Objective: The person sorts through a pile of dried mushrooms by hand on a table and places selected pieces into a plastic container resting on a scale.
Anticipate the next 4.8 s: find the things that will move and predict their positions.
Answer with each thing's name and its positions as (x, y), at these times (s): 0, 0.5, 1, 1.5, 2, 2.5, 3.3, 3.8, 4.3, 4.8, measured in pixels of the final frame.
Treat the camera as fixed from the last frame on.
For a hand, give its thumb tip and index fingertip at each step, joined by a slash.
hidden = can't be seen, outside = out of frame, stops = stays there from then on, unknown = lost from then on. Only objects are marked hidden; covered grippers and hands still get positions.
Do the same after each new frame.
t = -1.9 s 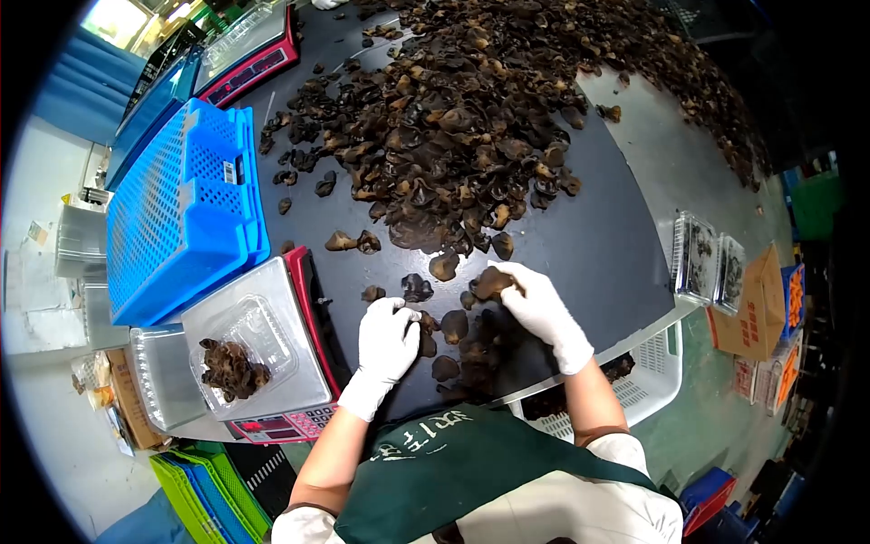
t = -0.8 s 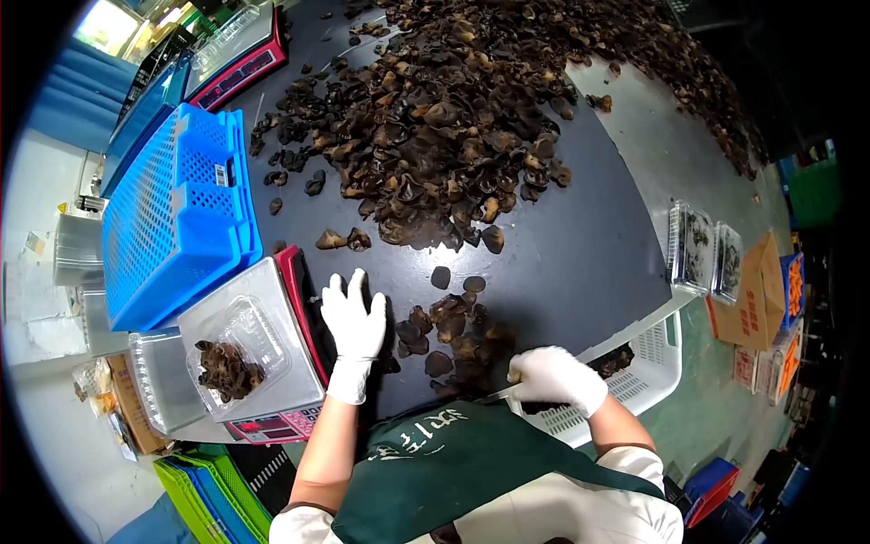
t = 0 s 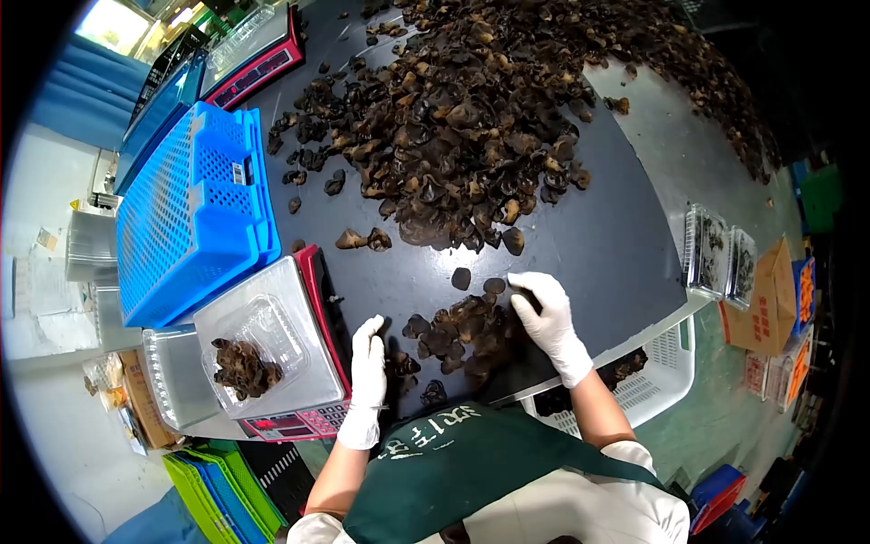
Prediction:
left hand: (377, 338)/(380, 320) (371, 325)/(376, 318) (397, 329)/(393, 309) (414, 243)/(412, 228) (406, 279)/(403, 281) (495, 318)/(489, 308) (422, 256)/(417, 251) (422, 271)/(428, 250) (391, 268)/(394, 256) (442, 292)/(447, 271)
right hand: (511, 298)/(512, 278) (473, 292)/(468, 269) (465, 248)/(467, 215) (492, 299)/(489, 290) (436, 260)/(433, 244) (660, 333)/(621, 324) (483, 282)/(484, 269) (604, 346)/(590, 343) (455, 277)/(455, 268) (554, 281)/(536, 284)

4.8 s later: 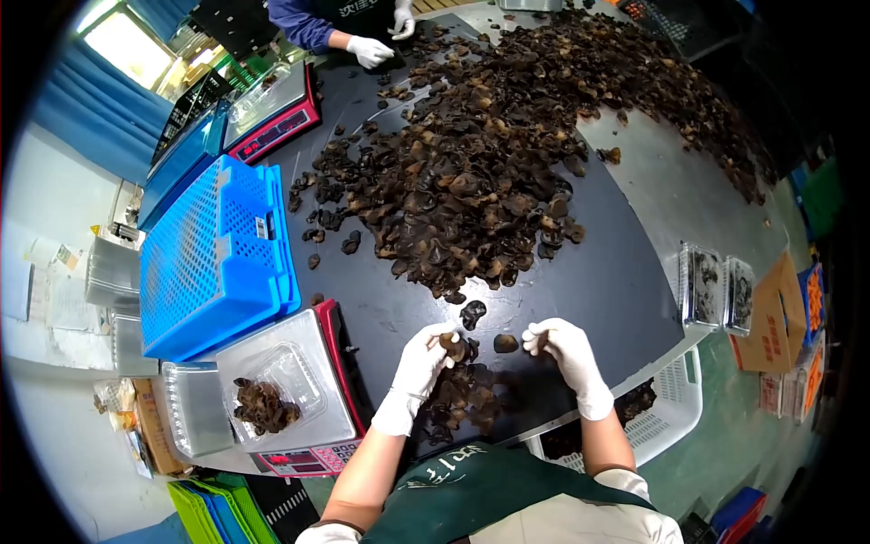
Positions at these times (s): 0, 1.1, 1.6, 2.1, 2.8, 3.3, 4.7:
dark dried mushroom piece: hidden hidden hidden (536, 267) (508, 305) (538, 340) (555, 378)
left hand: (447, 344)/(451, 325) (445, 366)/(451, 355) (417, 355)/(422, 349) (466, 335)/(469, 324) (454, 357)/(457, 352) (475, 350)/(482, 329) (477, 392)/(481, 376)
right hand: (547, 331)/(531, 334) (460, 389)/(455, 366) (466, 339)/(463, 317) (532, 290)/(536, 272) (511, 307)/(503, 289) (537, 344)/(536, 319) (550, 395)/(546, 381)

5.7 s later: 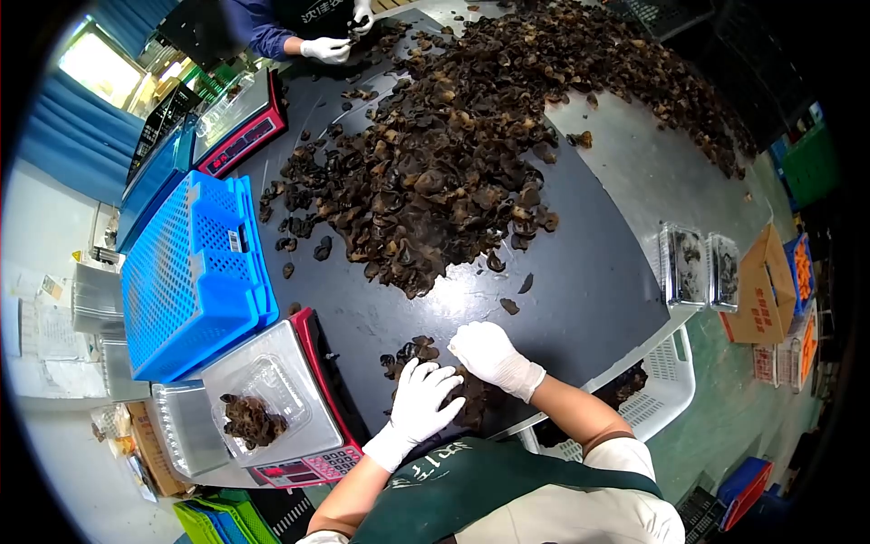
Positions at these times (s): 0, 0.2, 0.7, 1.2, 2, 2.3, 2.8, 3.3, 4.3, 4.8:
bunch of dried mushrooms: (459, 394) (447, 392) (447, 392) (447, 392) (447, 392) (447, 392) (447, 392) (426, 376) (249, 412) (246, 413)
left hand: (459, 399)/(460, 378) (434, 365)/(433, 353) (438, 364)/(436, 356) (417, 362)/(414, 344) (379, 400)/(372, 379) (404, 436)/(383, 398) (429, 451)/(393, 394) (425, 409)/(419, 388) (270, 441)/(212, 401) (276, 452)/(208, 405)
right hand: (457, 351)/(457, 347) (489, 340)/(494, 339) (530, 322)/(529, 300) (573, 376)/(583, 374) (473, 336)/(472, 339) (493, 356)/(492, 355) (569, 390)/(558, 356) (451, 396)/(431, 380) (255, 419)/(229, 398) (256, 424)/(219, 389)

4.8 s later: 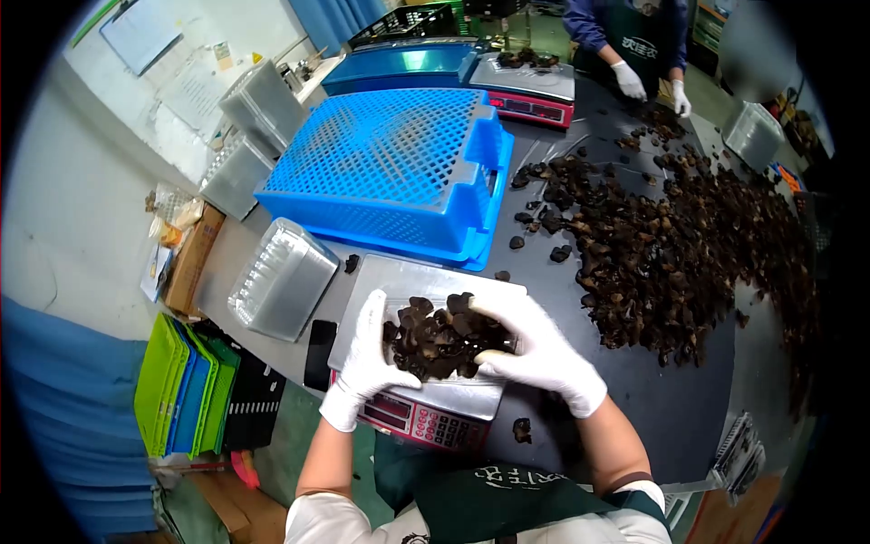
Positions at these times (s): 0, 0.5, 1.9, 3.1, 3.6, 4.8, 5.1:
left hand: (424, 390)/(379, 294) (432, 383)/(432, 303) (527, 425)/(534, 405) (428, 338)/(425, 331) (554, 466)/(565, 450) (368, 355)/(363, 336) (366, 353)/(357, 333)
right hand: (485, 363)/(473, 304) (461, 360)/(472, 299) (574, 361)/(576, 354) (535, 394)/(533, 377) (575, 480)/(572, 492) (554, 391)/(557, 388) (527, 358)/(529, 345)

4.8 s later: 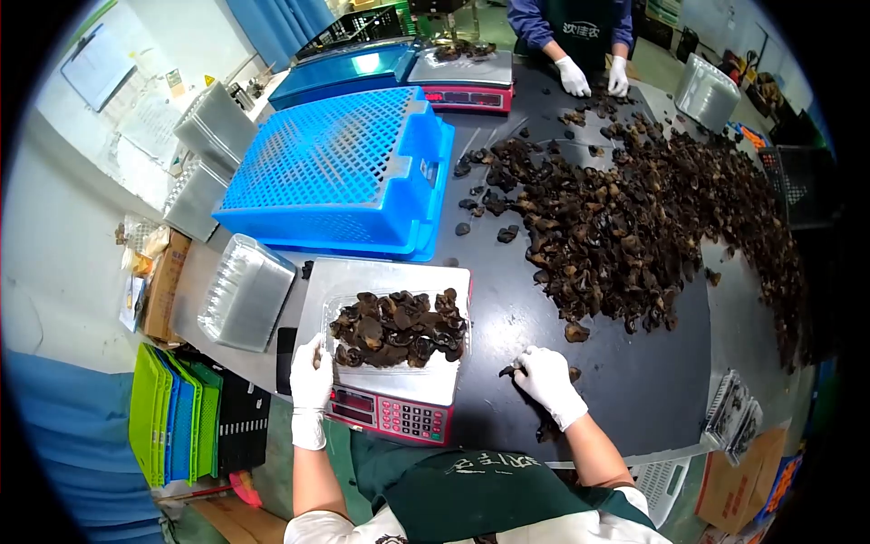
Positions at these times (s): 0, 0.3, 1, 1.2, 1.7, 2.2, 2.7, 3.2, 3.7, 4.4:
clear plastic container: (396, 328) (396, 328) (396, 328) (396, 328) (396, 328) (396, 328) (396, 328) (396, 328) (383, 265) (299, 157)
bunch of dried mushrooms: (400, 329) (400, 329) (400, 329) (400, 329) (400, 329) (400, 329) (400, 329) (400, 329) (381, 257) (298, 152)
left hand: (327, 354)/(320, 336) (324, 352)/(313, 333) (311, 342)/(304, 327) (316, 344)/(308, 328) (381, 338)/(380, 330) (370, 330)/(368, 333) (289, 345)/(288, 336) (327, 344)/(316, 329) (315, 292)/(313, 278) (274, 199)/(267, 193)
right hand: (516, 371)/(519, 367) (469, 337)/(470, 324) (480, 324)/(476, 312) (446, 293)/(446, 282) (467, 314)/(461, 290) (560, 392)/(557, 390) (506, 326)/(500, 310) (491, 328)/(491, 307) (458, 272)/(455, 239) (466, 257)/(460, 249)

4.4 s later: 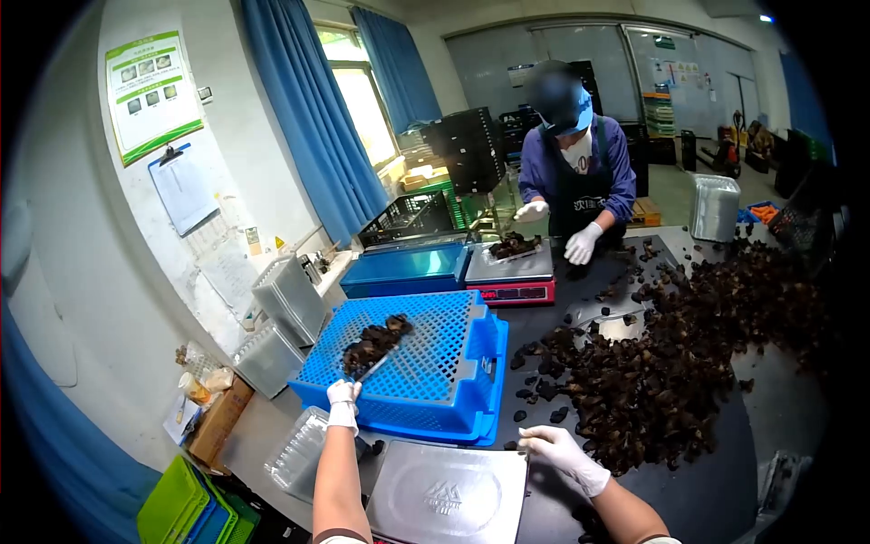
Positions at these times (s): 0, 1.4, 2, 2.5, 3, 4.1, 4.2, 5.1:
clear plastic container: (375, 350) (364, 329) stops
clear plastic container: hidden (367, 467) (455, 495) stops
bunch of dried mushrooms: (375, 345) (364, 328) stops
handful of dried mushrooms: hidden outside (603, 537) (617, 540) (670, 536) (641, 516) (642, 514) (504, 488)
small handful of dried mushrooms: hidden (596, 519) (589, 522) (594, 525) outside (604, 529) (599, 527) (458, 494)
left hand: (349, 381)/(342, 374) (388, 495)/(390, 494) outside/(606, 506) (599, 528)/(602, 521) outside/(633, 534) (620, 535)/(616, 522) (612, 536)/(611, 526) (459, 507)/(455, 476)
right hand: (525, 441)/(519, 434) (642, 540)/(652, 522) outside/(607, 522) outside (692, 513)/(689, 510) (665, 505)/(654, 496) (670, 502)/(652, 491) (504, 477)/(494, 468)

